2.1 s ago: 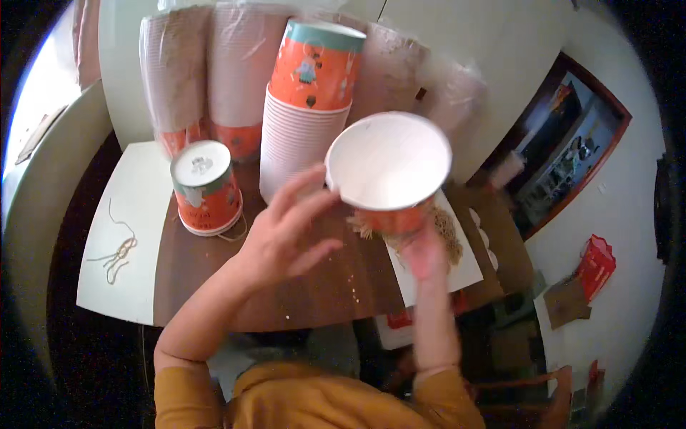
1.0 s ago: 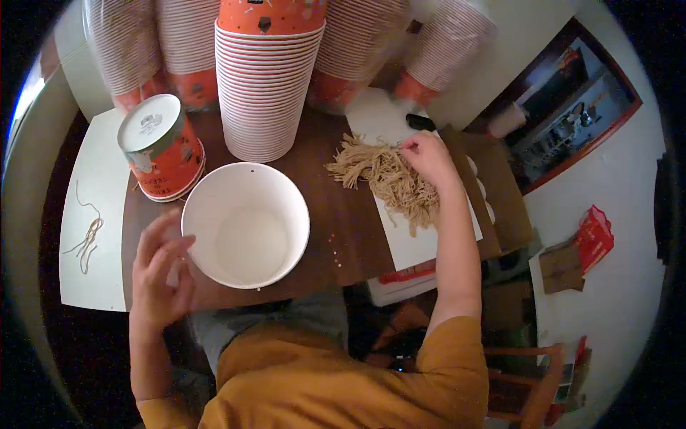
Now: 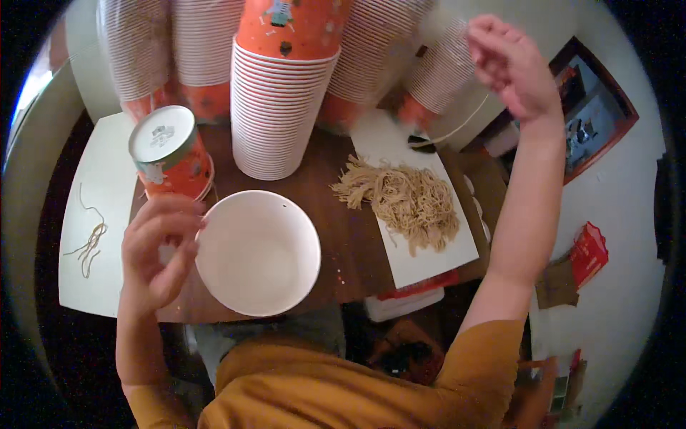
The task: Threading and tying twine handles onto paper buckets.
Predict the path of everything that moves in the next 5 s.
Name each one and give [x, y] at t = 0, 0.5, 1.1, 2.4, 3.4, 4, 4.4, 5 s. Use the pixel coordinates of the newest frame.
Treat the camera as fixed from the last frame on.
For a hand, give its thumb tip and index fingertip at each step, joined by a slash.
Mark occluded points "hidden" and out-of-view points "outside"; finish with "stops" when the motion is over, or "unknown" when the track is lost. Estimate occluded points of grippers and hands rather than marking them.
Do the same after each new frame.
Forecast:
orange paper bucket with white interior: [257, 253] [257, 253] [257, 253] [275, 274] [272, 271] [277, 268] [278, 264] [272, 249]
strand of jute twine: [463, 123] [338, 206] [321, 216] [285, 314] [265, 323] [271, 325] [265, 320] [248, 303]
left hand: [190, 243]/[198, 222] [313, 257]/[323, 259] [304, 262]/[300, 252] [233, 337]/[242, 320] [252, 340]/[247, 340] [256, 337]/[252, 335] [252, 335]/[249, 329] [255, 313]/[241, 298]
right hand: [478, 31]/[474, 40] [356, 162]/[359, 163] [345, 193]/[347, 191] [303, 306]/[301, 301] [278, 320]/[280, 315] [286, 318]/[284, 317] [275, 318]/[274, 317] [275, 319]/[262, 301]

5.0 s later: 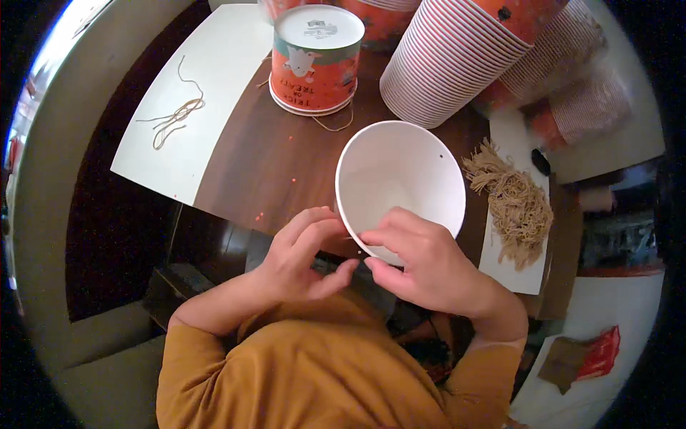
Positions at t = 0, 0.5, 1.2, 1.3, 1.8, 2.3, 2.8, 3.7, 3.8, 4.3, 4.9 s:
orange paper bucket with white interior: [400, 191] [379, 183] [381, 165] [382, 165] [375, 160] [376, 158] [378, 163] [385, 170] [383, 173] [385, 195] [380, 188]
strand of jute twine: [354, 238] [325, 228] [326, 215] [328, 218] [342, 205] [335, 199] [341, 204] [365, 238] [364, 240] [361, 286] [329, 252]
left hand: [347, 250]/[347, 229] [299, 238]/[295, 240] [291, 224]/[292, 220] [291, 229]/[293, 223] [337, 214]/[335, 197] [290, 249]/[286, 236] [321, 217]/[317, 219] [360, 233]/[375, 211] [357, 233]/[369, 219] [355, 275]/[372, 260] [315, 252]/[321, 241]
right hand: [375, 266]/[371, 241] [359, 253]/[357, 211] [355, 223]/[363, 203] [355, 219]/[359, 201] [354, 214]/[355, 199] [361, 212]/[361, 197] [375, 229]/[385, 195] [363, 222]/[364, 213] [368, 221]/[371, 214] [381, 279]/[368, 272] [350, 262]/[343, 254]

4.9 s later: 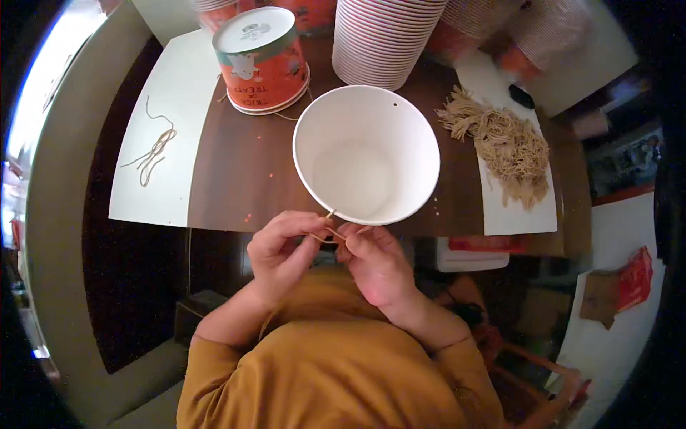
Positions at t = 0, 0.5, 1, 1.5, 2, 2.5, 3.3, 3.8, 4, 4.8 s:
orange paper bucket with white interior: [366, 157] [346, 138] [288, 136] [288, 137] [292, 134] [275, 135] [272, 123] stops
strand of jute twine: [331, 231] [314, 216] [307, 214] [311, 219] [298, 210] [289, 211] [300, 197] [307, 196] [304, 195] [299, 197]
left hand: [318, 234]/[319, 222] [302, 215]/[298, 209] [301, 215]/[292, 211] [297, 218]/[287, 213] [292, 207]/[287, 206] [284, 207]/[278, 206] [287, 202]/[292, 196] [303, 212]/[295, 192] [290, 207]/[285, 198] [294, 216]/[291, 214]
right hand: [355, 235]/[346, 229] [328, 210]/[314, 210] [310, 203]/[300, 205] [342, 213]/[337, 210] [316, 206]/[316, 199] [302, 214]/[289, 198] [306, 196]/[306, 194] [317, 188]/[317, 192] [316, 187]/[310, 194] [303, 192]/[300, 196]

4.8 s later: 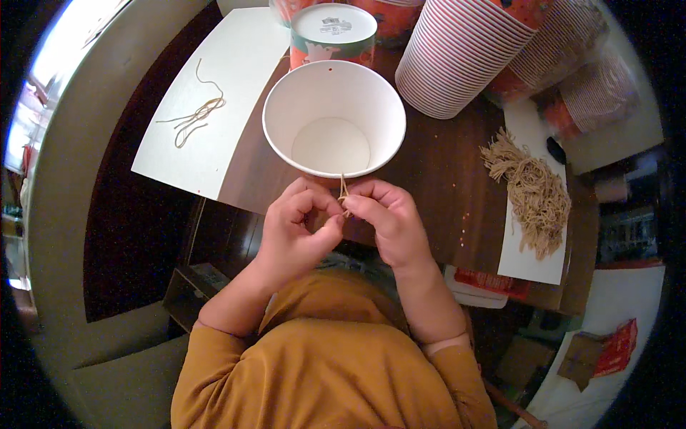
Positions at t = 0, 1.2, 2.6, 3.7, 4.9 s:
strand of jute twine: [344, 199] [339, 196] [337, 189] [344, 180] [347, 186]
left hand: [335, 217]/[332, 214] [324, 218]/[321, 212] [325, 198]/[331, 188] [338, 187]/[341, 188] [321, 188]/[327, 201]
right hand: [350, 196]/[345, 199] [367, 180]/[353, 182] [351, 191]/[341, 186] [355, 189]/[355, 192] [368, 176]/[367, 177]

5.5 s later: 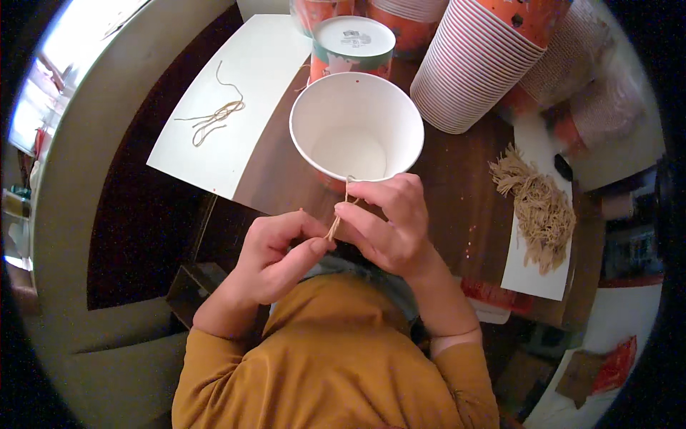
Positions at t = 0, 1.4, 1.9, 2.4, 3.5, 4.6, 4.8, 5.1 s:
orange paper bucket with white interior: [356, 130] [333, 135] [321, 108] [378, 163] [402, 188] stops
strand of jute twine: [340, 214] [389, 184] [409, 176] [425, 170] [453, 155] stops
left hand: [321, 240]/[324, 245] [285, 224]/[288, 238] [309, 153]/[308, 170] [314, 136]/[321, 119] [325, 188]/[335, 166] stops
right hand: [349, 223]/[345, 209] [471, 166]/[462, 178] [305, 166]/[296, 140] [358, 118]/[363, 120] [366, 171]/[368, 174] stops

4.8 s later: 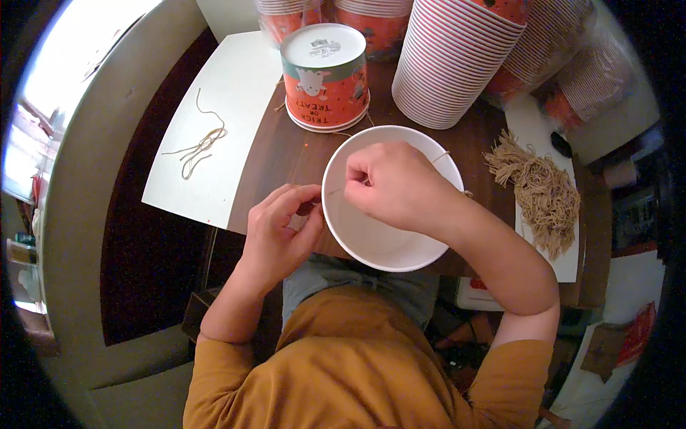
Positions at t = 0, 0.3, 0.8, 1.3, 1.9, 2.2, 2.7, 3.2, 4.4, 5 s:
orange paper bucket with white interior: [392, 199] [392, 200] [393, 199] [393, 200] [392, 200] [392, 200] [391, 201] [411, 233] [417, 224] [425, 229]
strand of jute twine: [439, 158] [439, 158] [441, 159] [440, 162] [439, 163] [439, 163] [355, 190] [453, 173] hidden [358, 226]
left hand: [318, 207]/[320, 191] [319, 208]/[320, 192] [320, 207]/[321, 191] [319, 208]/[321, 190] [318, 208]/[320, 190] [319, 208]/[320, 191] [295, 197]/[299, 197] [353, 226]/[360, 224] [362, 239]/[373, 248] [367, 238]/[375, 256]
right hand: [352, 186]/[360, 189] [353, 188]/[360, 192] [347, 194]/[352, 196] [345, 192]/[350, 197] [347, 185]/[352, 192] [343, 187]/[349, 194] [362, 195]/[363, 190] [353, 257]/[357, 244] [324, 217]/[333, 205] [395, 254]/[385, 236]

